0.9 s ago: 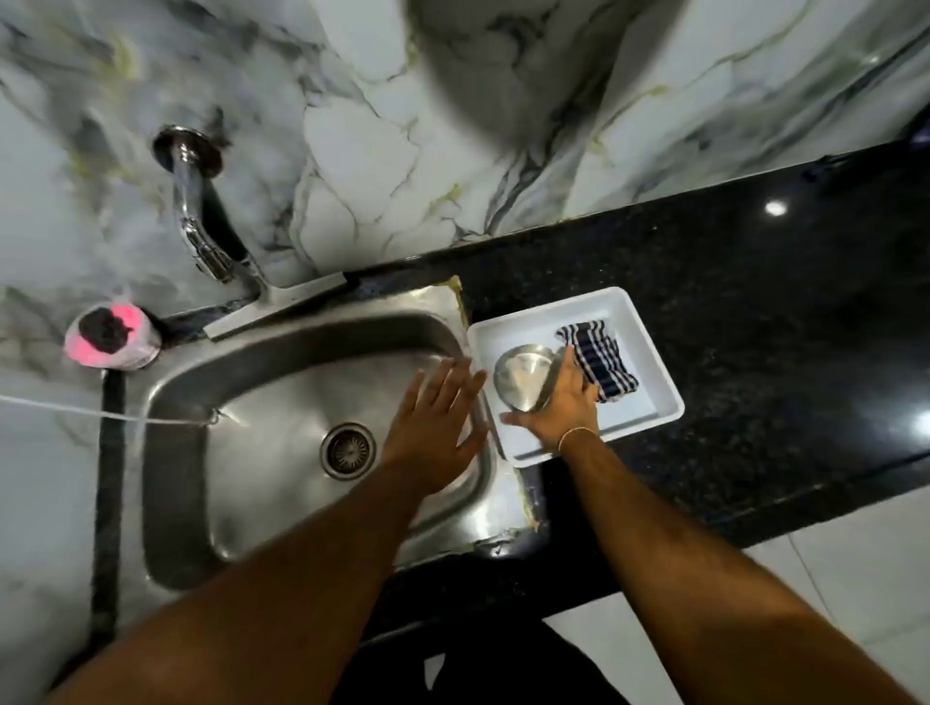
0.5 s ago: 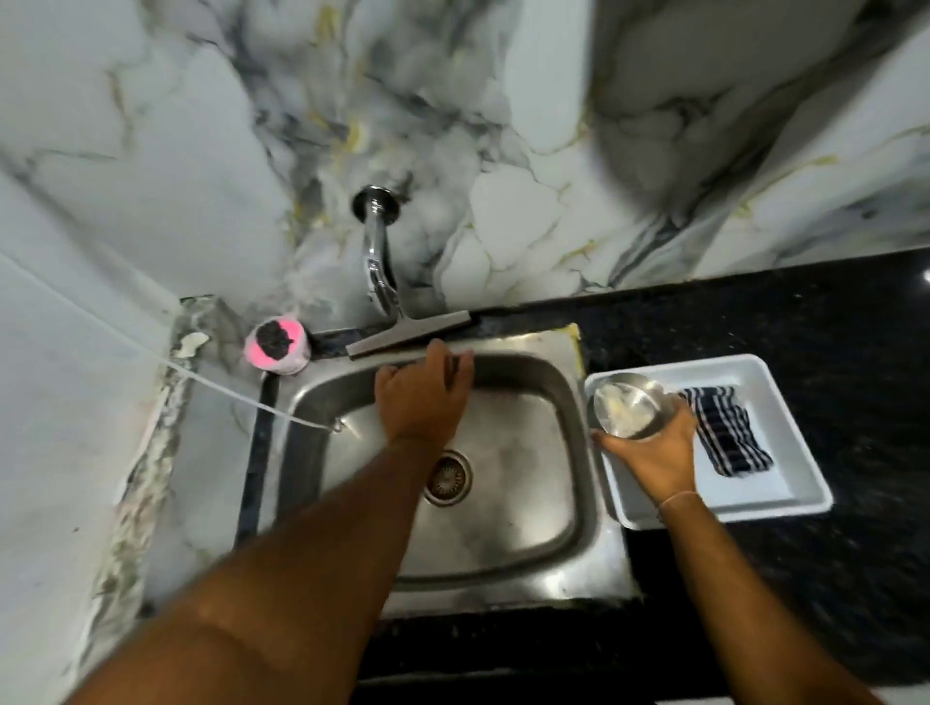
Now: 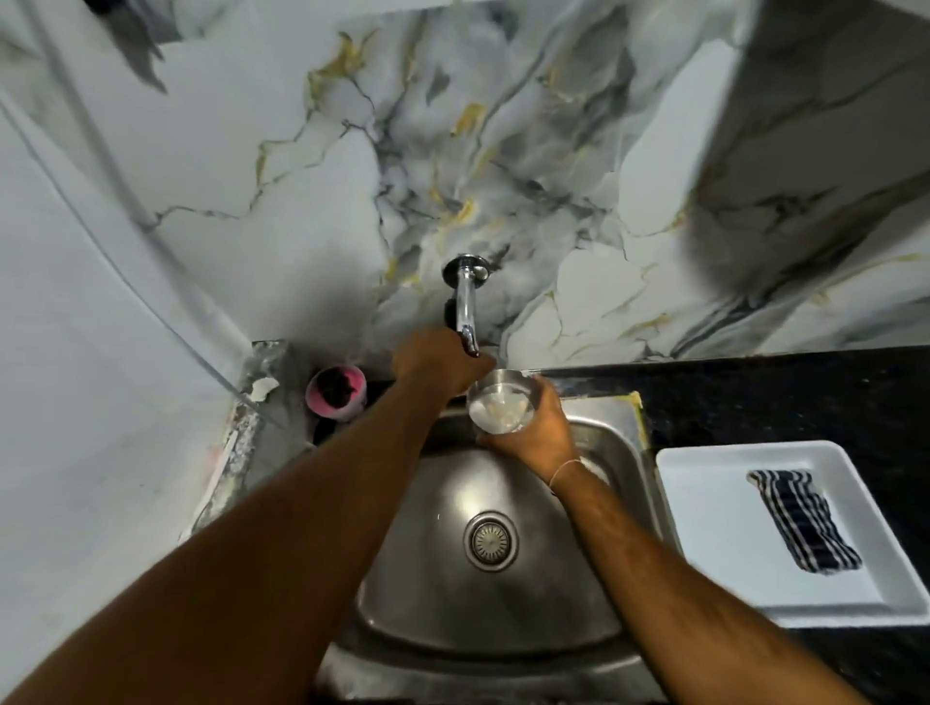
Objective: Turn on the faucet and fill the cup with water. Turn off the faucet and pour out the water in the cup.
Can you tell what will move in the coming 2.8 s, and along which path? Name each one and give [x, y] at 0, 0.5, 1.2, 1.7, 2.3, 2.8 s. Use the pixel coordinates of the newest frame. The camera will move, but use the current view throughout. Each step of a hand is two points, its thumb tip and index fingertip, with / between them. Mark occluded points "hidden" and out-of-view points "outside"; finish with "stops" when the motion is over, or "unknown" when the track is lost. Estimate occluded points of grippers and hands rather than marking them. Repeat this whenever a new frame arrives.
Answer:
stainless steel cup: [503, 403] [489, 429] [485, 425] [499, 434] [505, 456] [499, 459]
left hand: [494, 360]/[467, 364] [495, 360]/[473, 368] [491, 362]/[473, 374] [494, 367]/[475, 361] [498, 354]/[461, 366] [428, 423]/[458, 444]
right hand: [475, 442]/[526, 380] [470, 477]/[505, 407] [470, 473]/[501, 401] [489, 482]/[514, 404] [505, 495]/[524, 446] [487, 492]/[516, 427]

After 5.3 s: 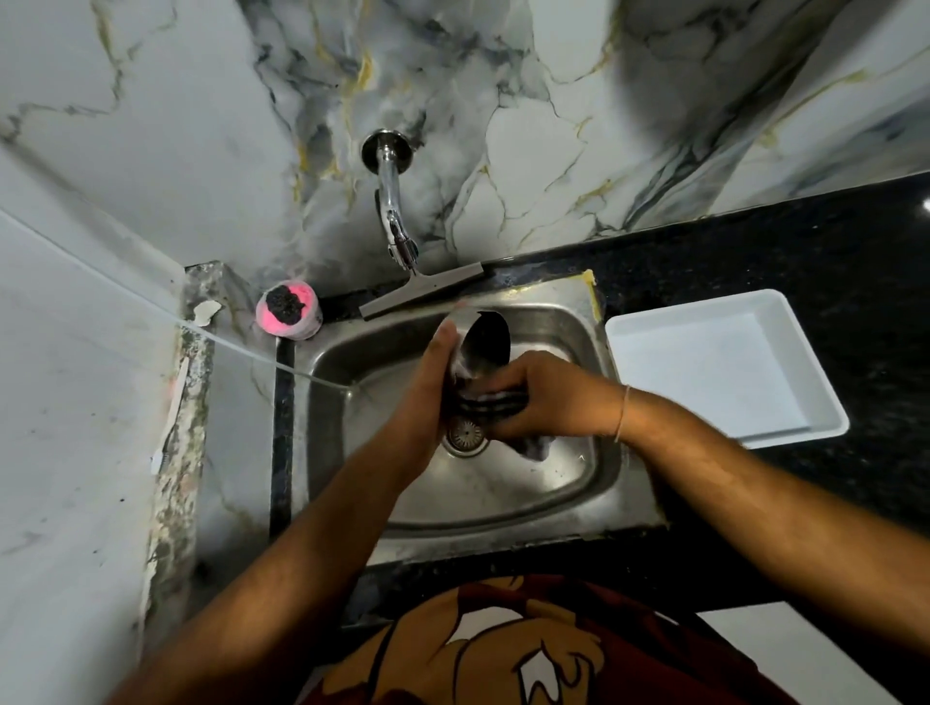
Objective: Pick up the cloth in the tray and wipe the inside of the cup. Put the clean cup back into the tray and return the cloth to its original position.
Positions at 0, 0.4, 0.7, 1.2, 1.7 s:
stainless steel cup: [478, 356] [481, 389] [516, 379] [637, 383] [679, 383]
dark striped cloth: [501, 410] [502, 383] [633, 381] [766, 346] [751, 351]
left hand: [449, 326]/[496, 335] [500, 330]/[494, 374] [501, 335]/[519, 361] [630, 347]/[621, 363] [660, 360]/[650, 337]
right hand: [487, 428]/[457, 399] [537, 382]/[497, 375] [628, 372]/[624, 347] [768, 381]/[768, 346] [739, 371]/[737, 344]

